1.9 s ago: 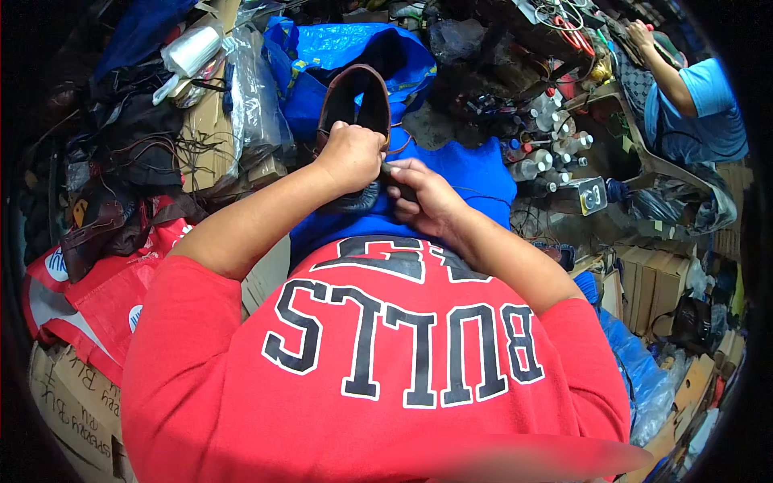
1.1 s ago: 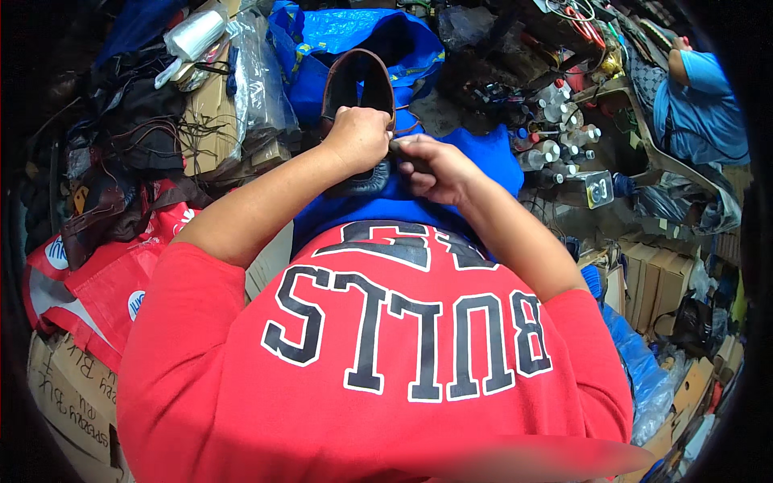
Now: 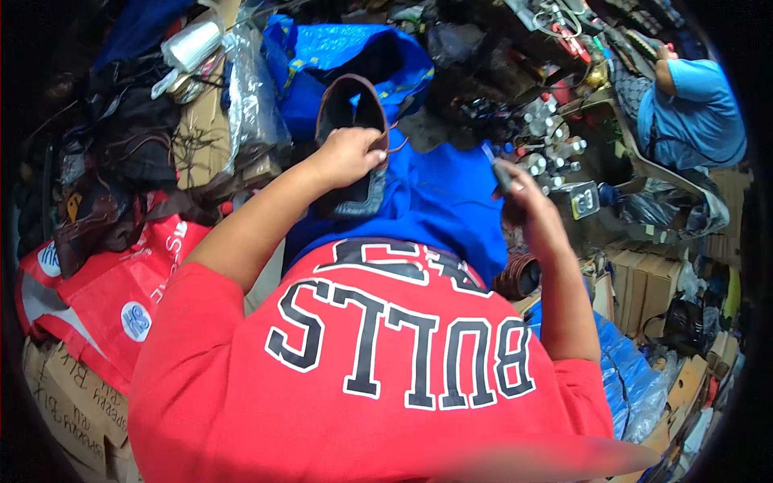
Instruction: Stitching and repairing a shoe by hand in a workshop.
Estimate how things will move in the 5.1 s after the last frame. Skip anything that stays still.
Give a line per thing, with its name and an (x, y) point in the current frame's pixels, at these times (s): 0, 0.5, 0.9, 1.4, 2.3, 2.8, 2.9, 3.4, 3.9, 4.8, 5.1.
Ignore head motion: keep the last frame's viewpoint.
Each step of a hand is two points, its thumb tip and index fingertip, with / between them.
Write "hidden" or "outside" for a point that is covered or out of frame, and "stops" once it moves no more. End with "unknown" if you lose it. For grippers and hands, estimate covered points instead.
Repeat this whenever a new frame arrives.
brown and black leather moccasin shoe: (353, 142) (356, 149) (355, 135) (411, 160) (460, 189) (461, 193) stops
dark-handled awl: (500, 174) outside hidden hidden hidden hidden hidden hidden hidden hidden hidden
sewing needle with dark thread: hidden hidden hidden hidden hidden hidden (503, 224) (476, 214) (493, 215) stops
left hand: (382, 155)/(377, 148) (386, 161)/(374, 150) (376, 129)/(380, 131) (437, 160)/(438, 153) (466, 197)/(462, 178) (465, 203)/(456, 191) (464, 202)/(456, 191) (464, 206)/(456, 192) (478, 205)/(495, 201) stops
right hand: (512, 186)/(498, 166) outside (477, 21)/(478, 10) (481, 198)/(483, 179) (649, 306)/(645, 306) (547, 248)/(548, 234) (513, 232)/(512, 223) (489, 223)/(489, 214) (495, 227)/(496, 217) (512, 219)/(503, 208) (510, 225)/(503, 217)

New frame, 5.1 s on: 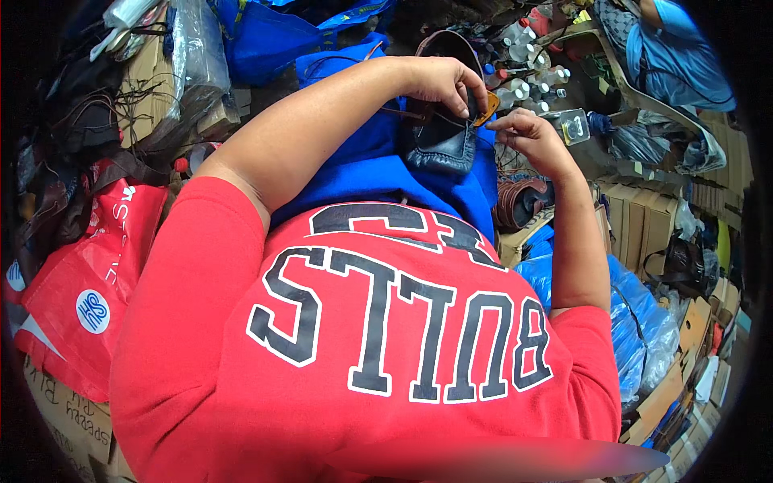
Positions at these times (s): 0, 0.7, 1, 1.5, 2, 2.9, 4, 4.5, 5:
left hand: (463, 119)/(485, 111) (462, 117)/(481, 110) (463, 118)/(482, 112) (465, 120)/(486, 110) (459, 122)/(479, 113) (462, 123)/(483, 114) outside unknown
right hand: (502, 138)/(492, 130) (505, 111)/(494, 113) (505, 117)/(493, 115) (503, 122)/(495, 116) (491, 135)/(483, 127) (489, 136)/(482, 126) (481, 134)/(469, 121) (480, 134)/(468, 120) (487, 126)/(456, 92)

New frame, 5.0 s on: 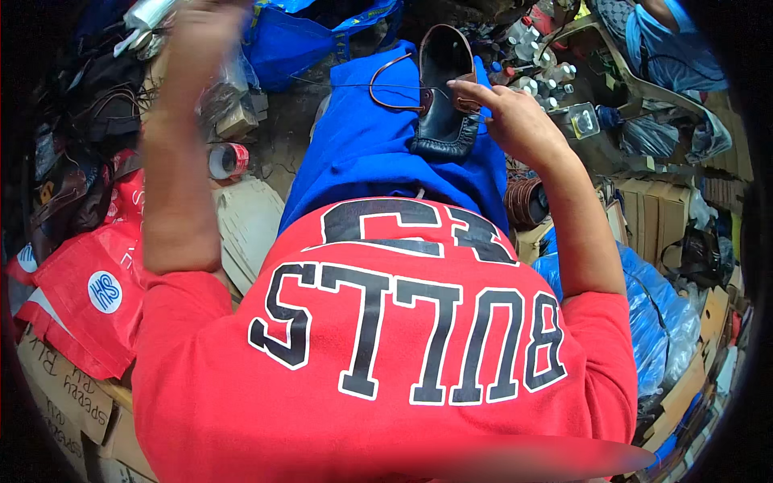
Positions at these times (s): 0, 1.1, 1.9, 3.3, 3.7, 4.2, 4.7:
left hand: outside (436, 104)/(446, 103) (438, 118)/(449, 113) (425, 111)/(434, 101) (453, 114)/(454, 101) (444, 117)/(450, 111) (431, 117)/(436, 115)
right hand: (495, 115)/(463, 82) (491, 119)/(491, 102) (490, 122)/(493, 113) (484, 125)/(476, 109) (482, 122)/(474, 107) (467, 122)/(470, 120) (486, 122)/(486, 120)

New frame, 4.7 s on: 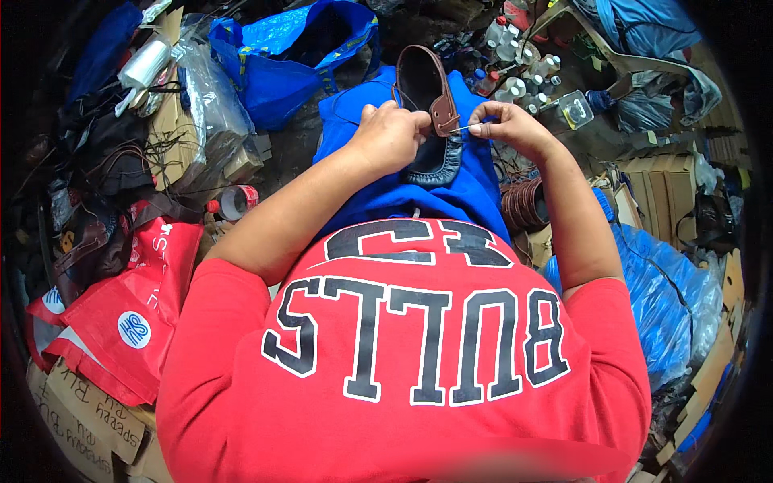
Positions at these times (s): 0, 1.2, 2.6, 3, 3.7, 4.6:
sewing needle with dark thread: hidden hidden hidden hidden (555, 112) (604, 189)
sewing needle with dark thread: (463, 128) hidden hidden hidden (361, 124) hidden
left hand: (418, 138)/(423, 135) (407, 140)/(421, 136) (417, 141)/(425, 141) (419, 139)/(427, 133) (353, 127)/(348, 128) (131, 115)/(128, 117)
right hand: (471, 133)/(472, 130) (470, 133)/(458, 131) (481, 134)/(470, 131) (479, 126)/(466, 125) (560, 121)/(555, 119) (603, 193)/(606, 192)

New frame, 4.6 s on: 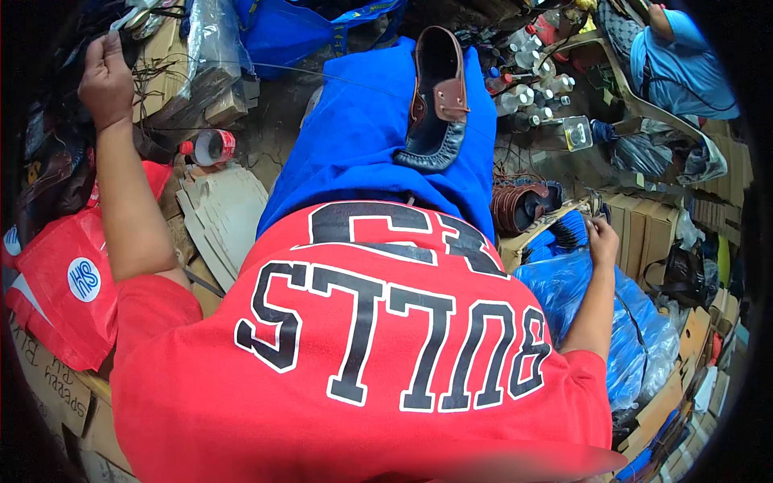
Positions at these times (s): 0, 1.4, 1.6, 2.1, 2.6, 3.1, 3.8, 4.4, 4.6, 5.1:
sewing needle with dark thread: (587, 215) (462, 126) (448, 119) (410, 102) (371, 87) (380, 20) (399, 69) (413, 113) (414, 115) (435, 117)
left hand: (125, 33)/(121, 35) (451, 120)/(456, 114) (442, 122)/(451, 119) (438, 100)/(451, 86) (361, 93)/(348, 84) (373, 16)/(358, 46) (449, 128)/(446, 105) (414, 105)/(421, 83) (407, 110)/(421, 99) (410, 112)/(441, 106)
right hand: (586, 219)/(588, 218) (480, 142)/(470, 128) (482, 137)/(470, 132) (470, 130)/(470, 123) (568, 171)/(556, 159) (504, 201)/(506, 214) (463, 137)/(476, 137) (488, 146)/(484, 134) (479, 141)/(473, 129) (476, 138)/(471, 106)

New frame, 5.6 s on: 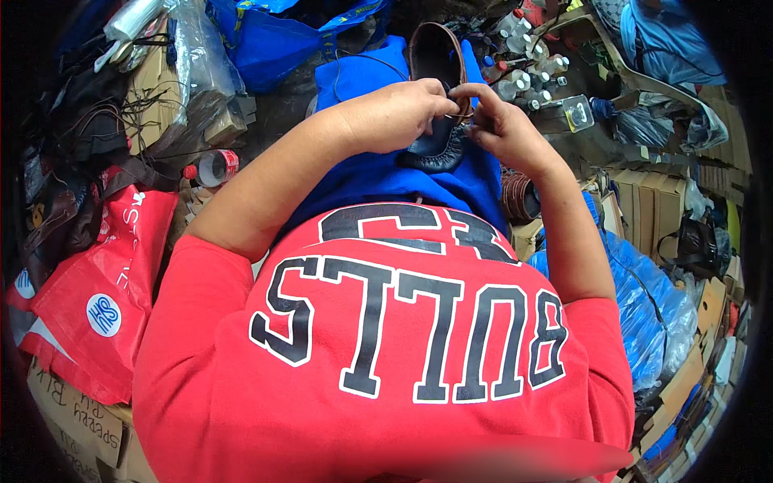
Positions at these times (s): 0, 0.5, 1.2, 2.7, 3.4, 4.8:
left hand: (423, 115)/(452, 112) (419, 111)/(428, 108) (424, 109)/(431, 109) (429, 120)/(434, 118) (428, 61)/(435, 81) (119, 19)/(102, 14)
right hand: (474, 136)/(454, 93) (479, 134)/(474, 107) (483, 136)/(473, 105) (477, 127)/(470, 119) (578, 75)/(565, 66) (583, 178)/(590, 175)

